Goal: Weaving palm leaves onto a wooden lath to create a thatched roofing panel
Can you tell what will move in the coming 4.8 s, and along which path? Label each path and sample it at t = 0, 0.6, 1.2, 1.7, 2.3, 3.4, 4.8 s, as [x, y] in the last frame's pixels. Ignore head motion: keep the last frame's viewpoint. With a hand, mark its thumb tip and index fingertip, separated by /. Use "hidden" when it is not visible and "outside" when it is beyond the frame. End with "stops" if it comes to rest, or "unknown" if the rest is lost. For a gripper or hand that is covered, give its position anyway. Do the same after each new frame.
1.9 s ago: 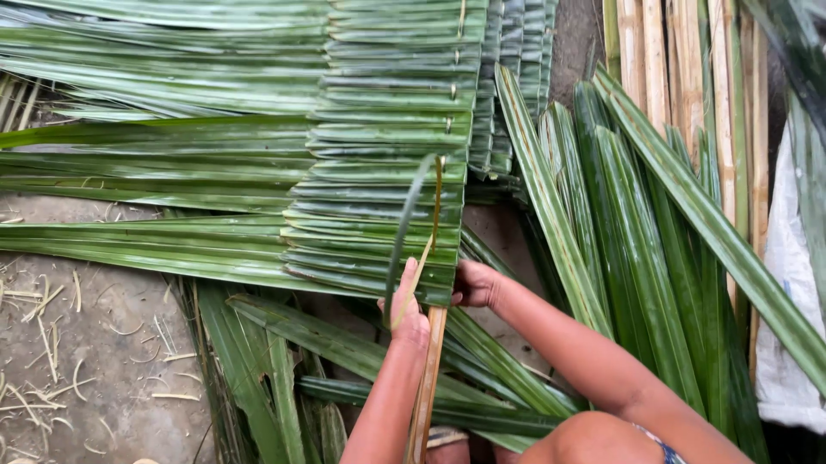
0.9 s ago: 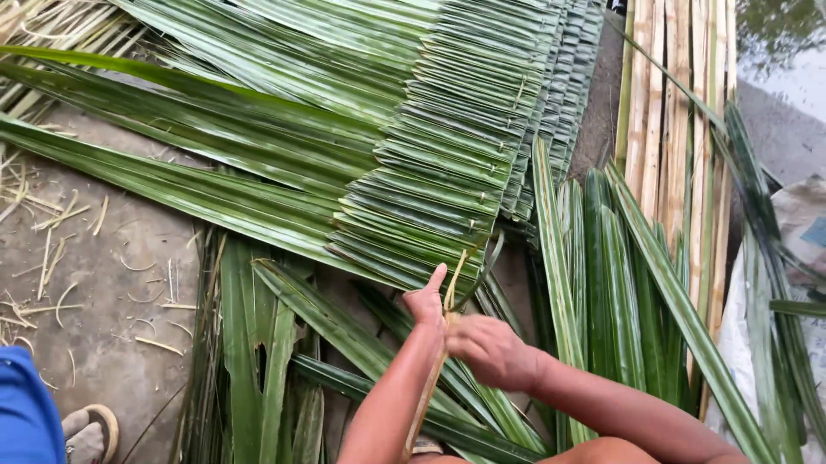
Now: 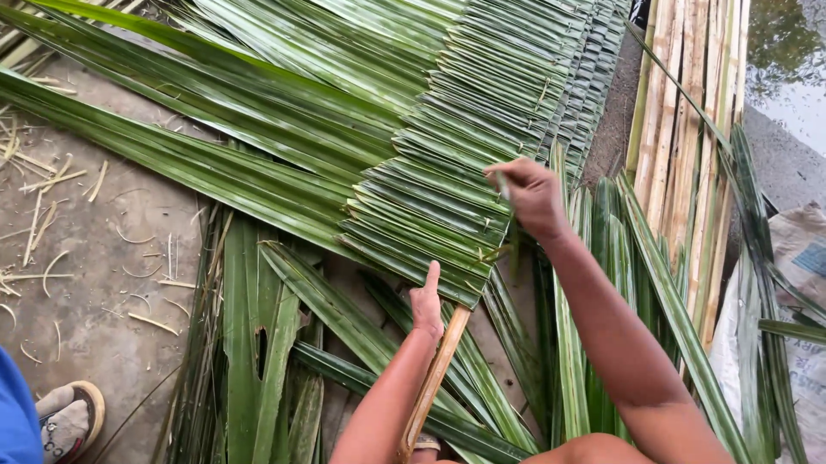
thin stitching strip: [503, 191] [457, 236] [450, 89] stops
thatch panel on wooden lath: [465, 142] [466, 145] [471, 154] [484, 155] [496, 160] [546, 135] [559, 131]
left hand: [438, 266]/[433, 286] [450, 262]/[435, 268] [451, 264]/[437, 272] [457, 279]/[452, 291] [442, 288]/[455, 297] [449, 269]/[496, 309] [544, 356]/[542, 356]
right hand: [489, 176]/[484, 169] [428, 241]/[432, 237] [465, 221]/[466, 205] [477, 294]/[473, 293] [457, 306]/[469, 307] [607, 374]/[613, 314] [617, 418]/[608, 408]

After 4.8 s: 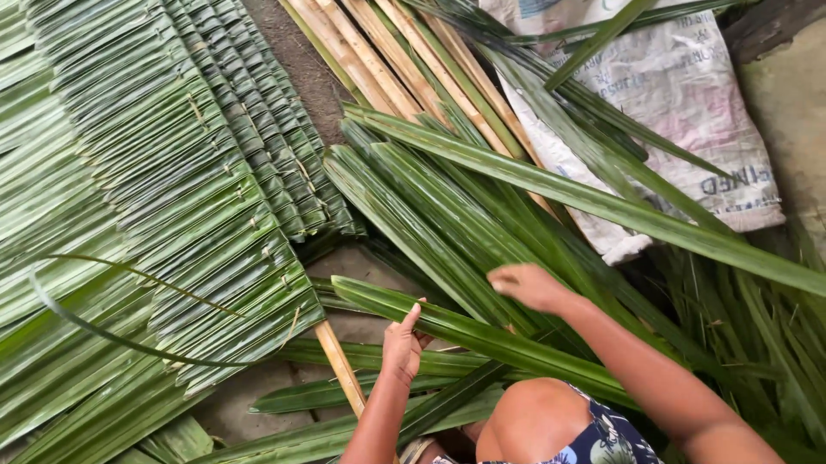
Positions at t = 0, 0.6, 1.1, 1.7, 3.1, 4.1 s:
long green palm leaf: [484, 339] [459, 333] [459, 332] [461, 331] [456, 328] [479, 277]
long green palm leaf: hidden [412, 218] [423, 216] [426, 215] [459, 269] [549, 75]
left hand: [416, 305]/[421, 301] [395, 313]/[404, 314] [391, 307]/[398, 310] [391, 307]/[400, 306] [389, 308]/[396, 311] [365, 233]/[366, 231]
right hand: [497, 287]/[491, 282] [421, 244]/[427, 210] [451, 226]/[444, 220] [460, 223]/[455, 213] [417, 231]/[409, 233] [446, 64]/[438, 44]

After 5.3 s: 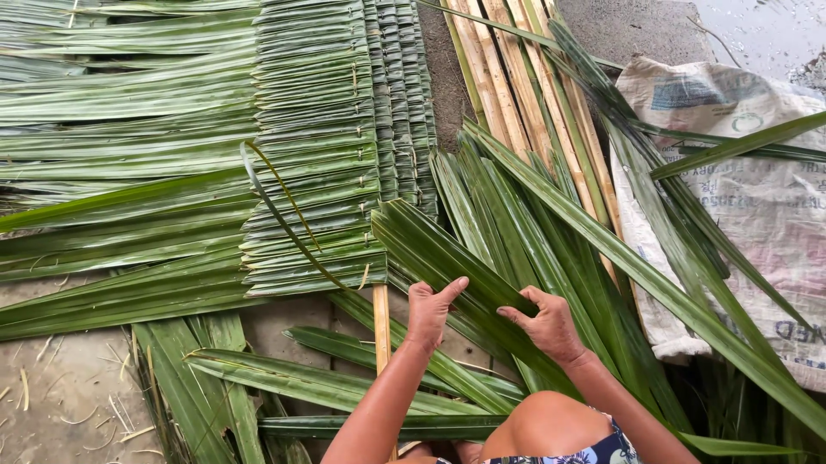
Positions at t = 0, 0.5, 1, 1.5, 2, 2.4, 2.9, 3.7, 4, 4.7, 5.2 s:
long green palm leaf: [484, 307] [480, 305] [481, 303] [483, 302] [479, 335] [476, 315] [472, 315] [466, 310] [458, 308] [483, 310] [489, 302]
long green palm leaf: [497, 286] [493, 285] [494, 284] [497, 278] [488, 308] [479, 297] [474, 297] [467, 295] [459, 292] [490, 289] [492, 286]
left hand: [467, 283]/[455, 286] [486, 277]/[468, 283] [492, 271]/[456, 294] [487, 283]/[473, 288] [319, 341]/[317, 355] [339, 309]/[333, 319] [340, 310]/[332, 315] [358, 304]/[354, 311] [380, 301]/[360, 299] [380, 298]/[361, 296] [377, 295]/[362, 300]
right hand: [500, 312]/[516, 312] [499, 309]/[515, 309] [501, 313]/[517, 311] [521, 322]/[525, 303] [415, 336]/[413, 328] [419, 308]/[418, 303] [416, 309]/[415, 303] [413, 309]/[400, 300] [412, 309]/[401, 299] [415, 298]/[410, 279] [405, 299]/[424, 291]

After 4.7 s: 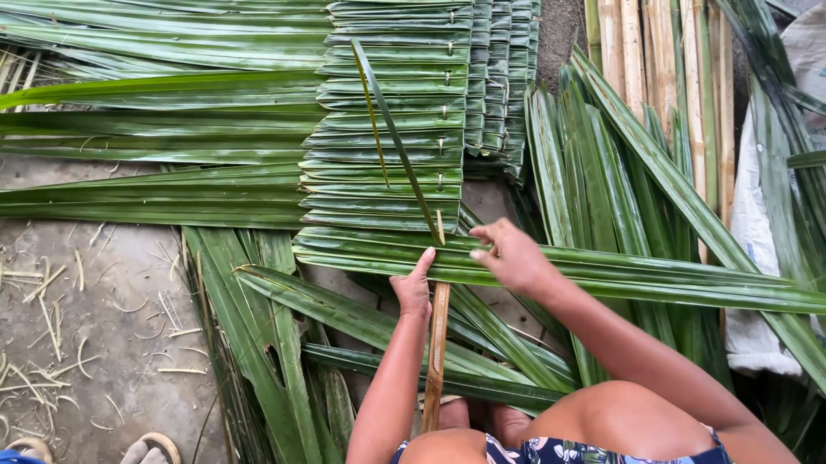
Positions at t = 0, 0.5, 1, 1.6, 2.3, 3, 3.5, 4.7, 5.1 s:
long green palm leaf: [549, 284] [553, 275] [549, 266] [404, 271] [301, 267] [306, 267] [307, 267] [297, 270] [293, 268]
long green palm leaf: [561, 263] [561, 258] [556, 251] [404, 246] [309, 244] [313, 246] [314, 249] [301, 244] [298, 244]
thatch panel on wooden lath: [390, 101] [390, 101] [390, 101] [390, 101] [377, 108] [389, 107] [393, 110] [404, 104] [411, 88]
left hand: [436, 250]/[415, 243] [432, 246]/[413, 247] [424, 252]/[414, 258] [370, 279]/[394, 255] [318, 272]/[326, 263] [418, 249]/[409, 261] [416, 255]/[405, 262] [412, 252]/[408, 259] [407, 245]/[400, 261]
right hand: [477, 259]/[474, 236] [461, 255]/[479, 247] [435, 249]/[441, 249] [422, 249]/[426, 244] [426, 252]/[430, 245] [448, 233]/[453, 214] [457, 236]/[453, 229] [448, 288]/[446, 295] [435, 216]/[433, 226]

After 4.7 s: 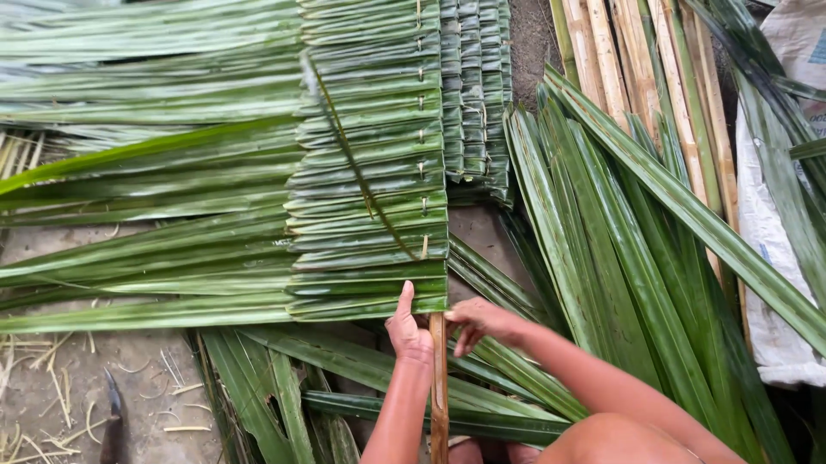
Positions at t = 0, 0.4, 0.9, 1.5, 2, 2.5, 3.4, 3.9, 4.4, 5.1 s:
long green palm leaf: [297, 309] [292, 309] [290, 308] [299, 294] [297, 290] [299, 307] [298, 289] stops
left hand: [409, 281]/[407, 288] [402, 276]/[398, 291] [401, 280]/[396, 293] [404, 276]/[403, 291] [402, 277]/[404, 293] [408, 280]/[405, 296] [421, 272]/[406, 276] stops
right hand: [447, 315]/[446, 322] [430, 243]/[428, 252] [444, 282]/[440, 294] [437, 276]/[439, 294] [431, 319]/[440, 323] [440, 311]/[444, 321] [440, 296]/[444, 308] [439, 263]/[439, 264] [439, 275]/[442, 272] [444, 273]/[446, 269]

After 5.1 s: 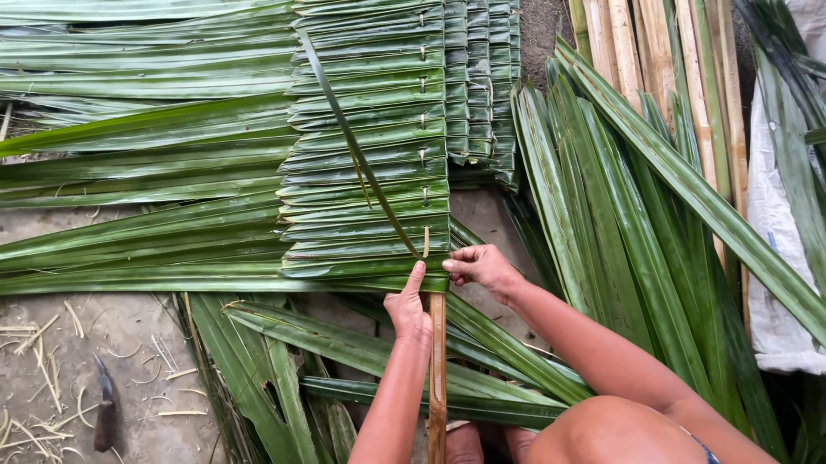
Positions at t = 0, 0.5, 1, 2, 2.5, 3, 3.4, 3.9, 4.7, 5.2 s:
thin stitching strip: [308, 49] [308, 49] [308, 49] [308, 49] [308, 49] [308, 49] [308, 49] [308, 49] [303, 96] [538, 62]
left hand: [427, 264]/[407, 264] [434, 258]/[419, 271] [415, 261]/[409, 272] [414, 255]/[411, 266] [411, 254]/[404, 266] [415, 250]/[415, 257] [415, 251]/[407, 260] [419, 252]/[409, 258] [409, 251]/[403, 261] [416, 249]/[410, 259]
right hand: [444, 267]/[446, 262] [446, 296]/[449, 272] [429, 257]/[430, 258] [416, 263]/[407, 254] [429, 249]/[431, 244] [422, 248]/[426, 240] [432, 241]/[432, 242] [416, 244]/[424, 241] [358, 205]/[363, 196] [442, 205]/[441, 201]

